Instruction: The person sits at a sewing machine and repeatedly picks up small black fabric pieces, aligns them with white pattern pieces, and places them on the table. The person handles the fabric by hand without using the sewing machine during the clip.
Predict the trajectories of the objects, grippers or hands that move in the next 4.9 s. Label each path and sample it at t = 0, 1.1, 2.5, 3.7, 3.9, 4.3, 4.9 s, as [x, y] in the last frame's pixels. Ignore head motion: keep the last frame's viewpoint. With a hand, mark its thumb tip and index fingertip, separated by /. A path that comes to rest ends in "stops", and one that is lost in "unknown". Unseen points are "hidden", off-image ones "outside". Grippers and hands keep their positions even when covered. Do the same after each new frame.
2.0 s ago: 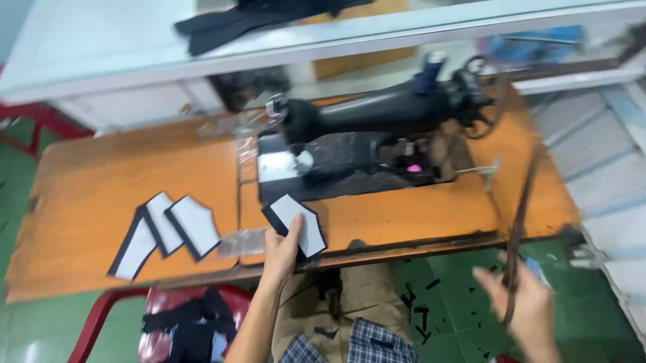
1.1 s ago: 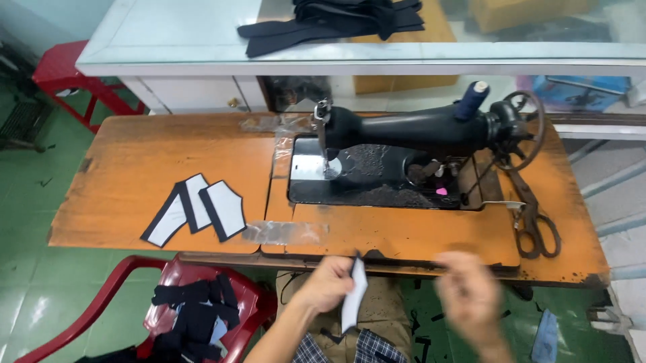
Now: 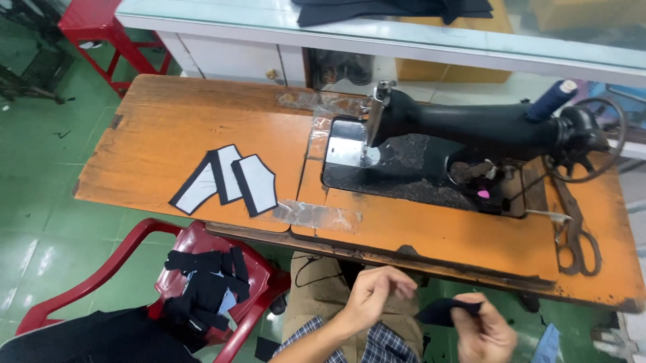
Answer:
black fabric piece with white lining: [446, 313] [379, 307] [351, 294] [395, 282] [384, 289] [389, 285] [366, 296]
left hand: [388, 275]/[413, 286] [378, 316]/[373, 270] [345, 264]/[342, 272] [383, 298]/[386, 264] [370, 289]/[379, 263] [371, 292]/[386, 272] [357, 289]/[372, 275]
right hand: [456, 307]/[458, 302] [368, 298]/[369, 289] [353, 302]/[360, 278] [402, 283]/[405, 280] [396, 294]/[394, 279] [390, 290]/[397, 277] [363, 303]/[371, 259]

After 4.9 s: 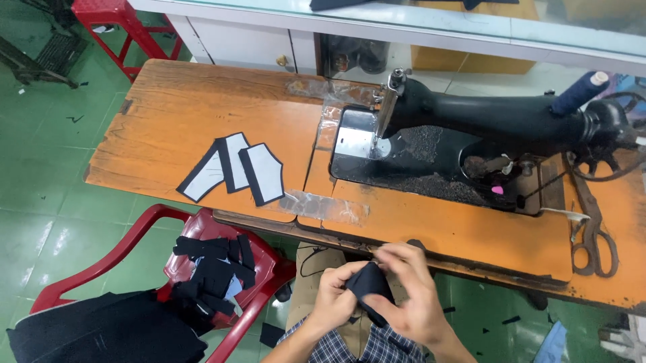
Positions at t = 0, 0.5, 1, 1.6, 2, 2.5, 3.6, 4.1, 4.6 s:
black fabric piece with white lining: [370, 288] [352, 273] [387, 271] [373, 294] [374, 282] [396, 243] [400, 193] stops
black fabric piece with white lining: [262, 173] [262, 173] [262, 173] [262, 173] [262, 173] [262, 173] [375, 285] [379, 298] [381, 313]
left hand: [362, 281]/[377, 268] [339, 251]/[346, 241] [380, 282]/[359, 264] [369, 303]/[369, 267] [364, 282]/[376, 275] [373, 231]/[373, 221] [340, 266]/[353, 258] [382, 302]/[378, 293] [376, 320]/[375, 313]
right hand: [368, 296]/[377, 252] [357, 325]/[387, 245] [400, 273]/[410, 247] [378, 293]/[380, 281] [412, 289]/[394, 266] [421, 258]/[409, 235] [384, 275]/[376, 260] [382, 282]/[384, 272] [383, 288]/[380, 288]

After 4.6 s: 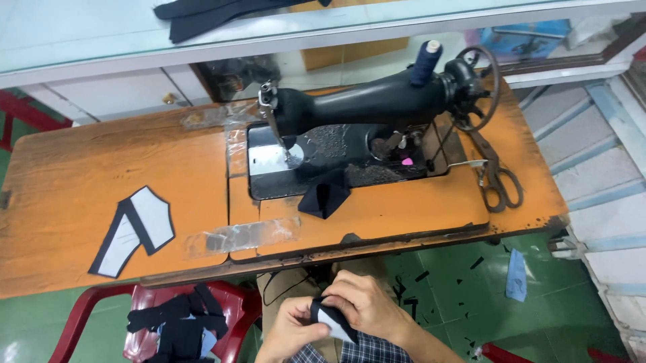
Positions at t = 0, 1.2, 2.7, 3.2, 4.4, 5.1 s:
black fabric piece with white lining: [334, 320] [391, 286] [340, 213] stops
black fabric piece with white lining: [148, 219] [148, 219] [224, 228] [341, 258] [351, 310] [319, 313]
left hand: [331, 328]/[331, 321] [350, 325]/[364, 321] [228, 286]/[237, 249] [320, 310]/[317, 300] [350, 335]/[341, 327] [309, 283]/[304, 296]
right hand: [326, 296]/[326, 296] [407, 311]/[433, 287] [369, 221]/[381, 207] [341, 254]/[338, 276] [357, 283]/[347, 291] [328, 342]/[325, 326]

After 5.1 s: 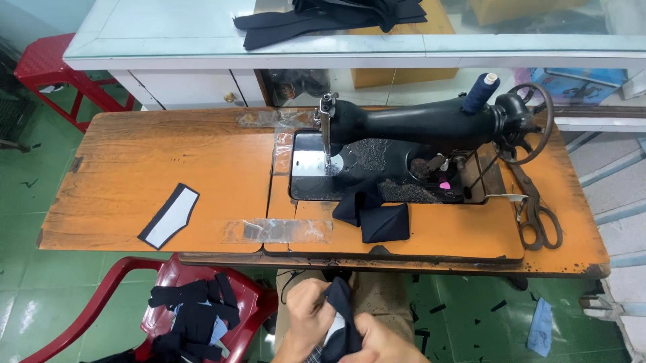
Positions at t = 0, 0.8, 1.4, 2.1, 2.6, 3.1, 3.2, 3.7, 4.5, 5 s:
black fabric piece with white lining: [339, 318] [354, 246] [343, 210] [336, 201] stops
black fabric piece with white lining: [170, 216] [170, 216] [215, 241] [313, 281] [325, 281] [322, 282] [322, 281] [351, 294] [348, 329] [331, 317]
left hand: [336, 285]/[329, 297] [330, 264]/[315, 234] [238, 282]/[218, 239] [306, 277]/[314, 279] [318, 280]/[322, 280] [314, 281]/[318, 274] [316, 281]/[320, 275] [315, 298]/[335, 293] [340, 341]/[345, 330] [322, 289]/[315, 302]
right hand: [345, 347]/[343, 332] [391, 262]/[379, 224] [347, 229]/[346, 212] [394, 294]/[378, 268] unknown

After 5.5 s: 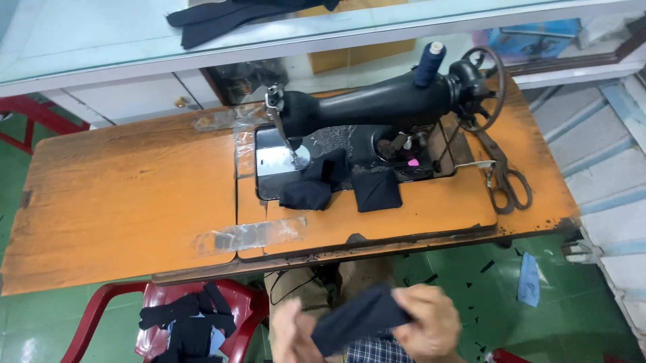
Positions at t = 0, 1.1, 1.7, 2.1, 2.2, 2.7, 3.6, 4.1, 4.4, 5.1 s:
black fabric piece with white lining: [361, 318] [339, 270] [338, 271] [334, 269] [325, 263] [285, 273] [228, 302] [237, 305] [269, 292] [224, 333]
thin metal awl: hidden hidden [493, 217] [493, 259] [475, 286] [436, 274] [298, 330] [395, 280] [331, 313] [261, 324]
left hand: [319, 316]/[305, 280] [335, 277]/[331, 285] [333, 280]/[336, 264] [319, 274]/[320, 267] [309, 271]/[314, 263] [272, 284]/[270, 267] [209, 317]/[212, 300] [219, 313]/[222, 294] [249, 294]/[252, 277] [194, 348]/[199, 327]
right hand: [377, 327]/[386, 318] [519, 195]/[524, 187] [495, 242]/[500, 232] [494, 284]/[494, 269] [478, 305]/[472, 289] [440, 309]/[437, 287] [324, 349]/[312, 325] [387, 306]/[380, 309] [345, 317]/[337, 308] [269, 328]/[265, 326]

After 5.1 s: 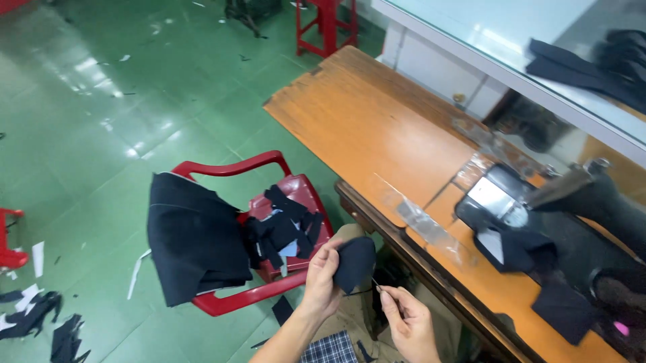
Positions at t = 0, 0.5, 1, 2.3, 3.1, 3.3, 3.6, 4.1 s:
black fabric piece with white lining: [354, 263] [316, 227] [313, 225] [442, 285] [413, 280] [412, 280] [412, 279] [412, 285]
thin metal awl: [378, 286] [330, 253] hidden hidden hidden hidden hidden hidden
left hand: [334, 250]/[342, 242] [296, 219]/[313, 215] [288, 209]/[304, 208] [418, 225]/[419, 202] [423, 263]/[431, 251] [421, 259]/[428, 251] [423, 257]/[430, 250] [424, 265]/[430, 262]
right hand: [383, 296]/[376, 291] [337, 260]/[330, 262] [340, 230]/[337, 227] [465, 306]/[461, 299] [424, 292]/[417, 292] [422, 291]/[414, 287] [421, 295]/[417, 309] [422, 298]/[417, 310]

